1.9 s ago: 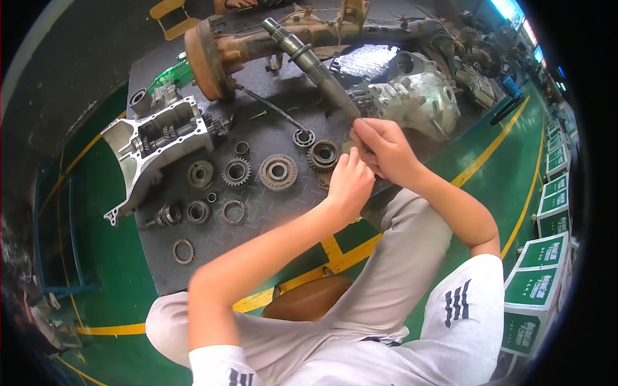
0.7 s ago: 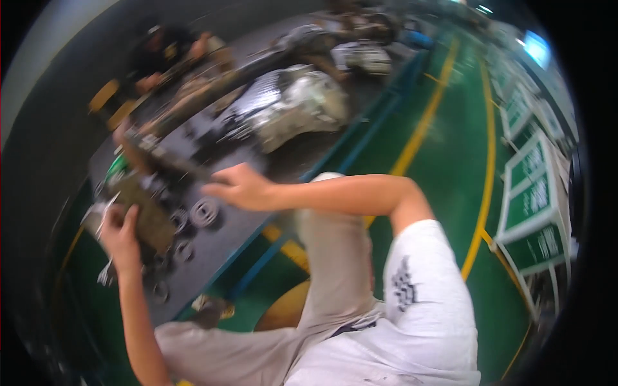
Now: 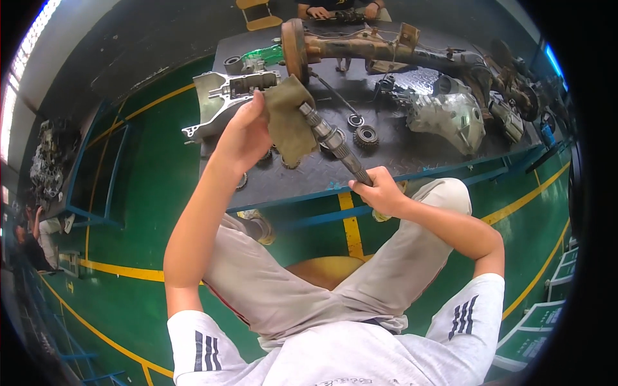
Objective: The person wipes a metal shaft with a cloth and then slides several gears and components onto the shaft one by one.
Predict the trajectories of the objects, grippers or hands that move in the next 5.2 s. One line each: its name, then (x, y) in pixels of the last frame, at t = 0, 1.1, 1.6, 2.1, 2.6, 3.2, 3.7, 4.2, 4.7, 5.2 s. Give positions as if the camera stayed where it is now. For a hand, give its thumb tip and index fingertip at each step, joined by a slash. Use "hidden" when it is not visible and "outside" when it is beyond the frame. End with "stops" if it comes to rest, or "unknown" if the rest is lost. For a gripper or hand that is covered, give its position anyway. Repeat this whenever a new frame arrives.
long splined metal shaft: (338, 147) (292, 225) (307, 254) (306, 218) (323, 223) (330, 234) (337, 243) (342, 245) (347, 241) (341, 163)
olive-brown cloth: (289, 120) (288, 207) (288, 228) (282, 181) (318, 177) (323, 191) (318, 199) (324, 200) (332, 196) (296, 167)
left hand: (260, 91)/(288, 92) (233, 182)/(247, 187) (256, 190)/(257, 203) (266, 179)/(269, 171) (308, 176)/(304, 160) (312, 237)/(337, 204) (122, 300)/(124, 291) (162, 271)/(175, 243) (195, 171)/(234, 144) (299, 117)/(279, 136)
right hand: (349, 183)/(365, 193) (317, 239)/(327, 242) (318, 251)/(330, 282) (324, 238)/(332, 248) (323, 242)/(330, 257) (323, 238)/(322, 241) (321, 242)/(329, 249) (324, 241)/(329, 248) (330, 236)/(336, 245) (363, 180)/(390, 190)

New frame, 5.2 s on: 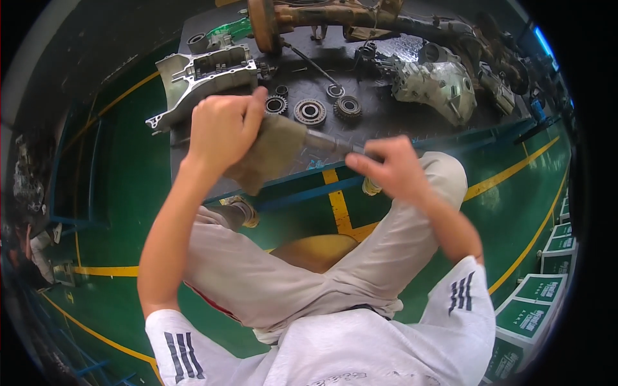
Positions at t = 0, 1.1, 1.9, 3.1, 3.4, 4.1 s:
long splined metal shaft: (321, 142) (333, 69) (306, 68) (305, 62) (312, 63) (313, 73)
olive-brown cloth: (268, 152) (297, 128) (291, 145) (248, 82) (164, 30) (207, 39)
left hand: (268, 94)/(247, 118) (294, 153)/(297, 140) (297, 167)/(316, 142) (221, 63)/(225, 62) (149, 30)/(147, 25) (201, 42)/(203, 40)
right hand: (346, 160)/(378, 168) outside/(382, 21) outside/(335, 24) (313, 37)/(294, 13) (302, 27)/(310, 32) (304, 57)/(311, 75)

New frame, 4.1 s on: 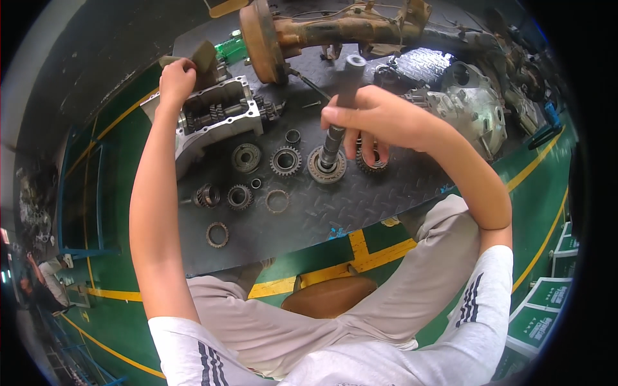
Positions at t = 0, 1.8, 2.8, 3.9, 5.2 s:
long splined metal shaft: (338, 130) (335, 216) (337, 204) (331, 203) (348, 252)
olive-brown cloth: (198, 66) (196, 78) stops
small helical gear: (239, 197) (244, 198) (268, 205) (238, 195) (339, 240)
left hand: (191, 70)/(193, 66) (249, 208)/(250, 174) (265, 217)/(273, 190) (238, 210)/(240, 180) (339, 265)/(328, 190)
right hand: (326, 111)/(334, 128) (365, 222)/(385, 216) (370, 211)/(388, 204) (362, 208)/(381, 201) (365, 225)/(369, 221)

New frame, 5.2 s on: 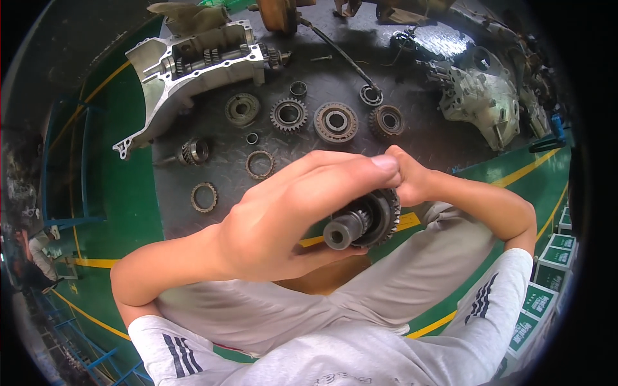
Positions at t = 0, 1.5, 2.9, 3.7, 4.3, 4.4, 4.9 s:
long splined metal shaft: (353, 225) (387, 153) (356, 185) (352, 177) (357, 176) (356, 174) (355, 167)
small helical gear: (375, 214) (362, 132) (330, 176) (330, 165) (335, 166) (335, 161) (331, 154)
small needle bearing sleeve: (252, 139) (255, 138) (296, 171) (287, 157) (286, 156) (284, 149) (276, 124)
brass synchronizer ring: (260, 164) (260, 164) (265, 166) (311, 168) (320, 165) (320, 162) (311, 153)
left hand: (357, 244)/(376, 142) (254, 146)/(258, 129) (257, 176)/(270, 147) (297, 198)/(302, 139) (303, 206)/(314, 135) (306, 201)/(312, 133) (307, 221)/(310, 107)
right hand: (374, 197)/(379, 193) (386, 187)/(406, 187) (378, 206)/(390, 205) (371, 204)/(381, 203) (373, 204)/(386, 201) (373, 205)/(386, 203) (372, 214)/(385, 215)

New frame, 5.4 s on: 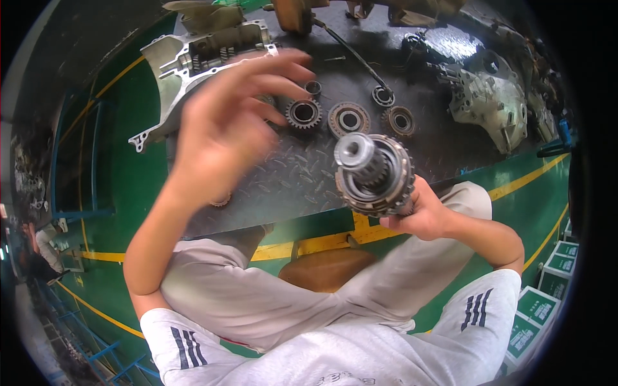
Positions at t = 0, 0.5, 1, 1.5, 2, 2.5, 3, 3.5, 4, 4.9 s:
long splined metal shaft: (372, 172) (363, 203) (361, 202) (353, 190) (364, 191) (366, 196) (371, 199) (374, 190) stops
small helical gear: (386, 188) (350, 188) (344, 186) (334, 167) (349, 168) (353, 182) hidden hidden hidden (368, 184)
small needle bearing sleeve: (355, 152) (333, 165) (320, 168) (311, 145) (310, 147) (308, 150) (320, 148) (329, 132) (334, 120) (330, 123)
brass synchronizer ring: (376, 177) (345, 182) (337, 182) (328, 162) (341, 164) hidden hidden hidden hidden hidden
round synchronizer hub: (258, 106) (258, 106) (260, 106) (316, 107) (403, 129) (400, 153) (414, 161) (421, 146) (428, 151) (431, 153)
left hand: (292, 135)/(300, 64) (268, 120)/(248, 96) (261, 122)/(251, 110) (278, 135)/(277, 118) (318, 183)/(308, 141) (324, 211)/(307, 158) (352, 224)/(357, 119) (352, 196)/(391, 131) (369, 206)/(393, 113) (348, 202)/(403, 128)
right hand: (381, 220)/(397, 220) (360, 234)/(381, 231) (360, 223)/(376, 224) (355, 221)/(371, 224) (364, 219)/(382, 221) (363, 216)/(382, 219) (363, 218)/(382, 221) (364, 216)/(385, 218) (365, 215)/(388, 218) (365, 229)/(391, 226)

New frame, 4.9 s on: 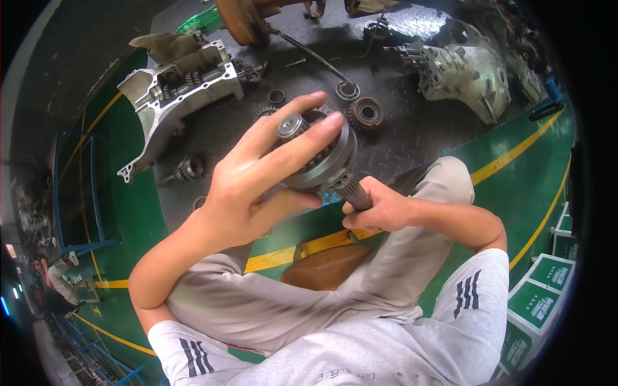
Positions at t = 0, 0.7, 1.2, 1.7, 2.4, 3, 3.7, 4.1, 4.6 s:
long splined metal shaft: (351, 189) (382, 166) (380, 180) (376, 179) (382, 178) (374, 188) (362, 202) (362, 197) (370, 204)
small needle bearing sleeve: (293, 127) (371, 80) (364, 105) (359, 109) (373, 102) (342, 124) (301, 175) (304, 165) (313, 178)
round synchronizer hub: (319, 150) (376, 112) (372, 132) (365, 133) (378, 127) (353, 144) (329, 186) (330, 178) (337, 188)
brass synchronizer ring: (200, 204) (200, 204) (200, 204) (200, 204) (200, 204) (215, 187) (295, 192) (300, 180) (323, 184)
short geared input shaft: (188, 170) (193, 167) (194, 167) (205, 153) (201, 156) (188, 160) (188, 160) (188, 160) (214, 170)
left hand: (308, 203)/(339, 123) (194, 161)/(193, 134) (199, 178)/(200, 156) (214, 168)/(204, 137) (204, 169)/(196, 139) (213, 214)/(206, 176) (290, 233)/(292, 149) (306, 234)/(299, 147) (243, 206)/(232, 118)
right hand: (344, 225)/(370, 219) (359, 206)/(389, 202) (358, 202)/(386, 199) (355, 202)/(384, 197) (358, 195)/(384, 191) (353, 199)/(375, 199) (346, 215)/(365, 212) (347, 208)/(365, 208) (352, 214)/(369, 213)

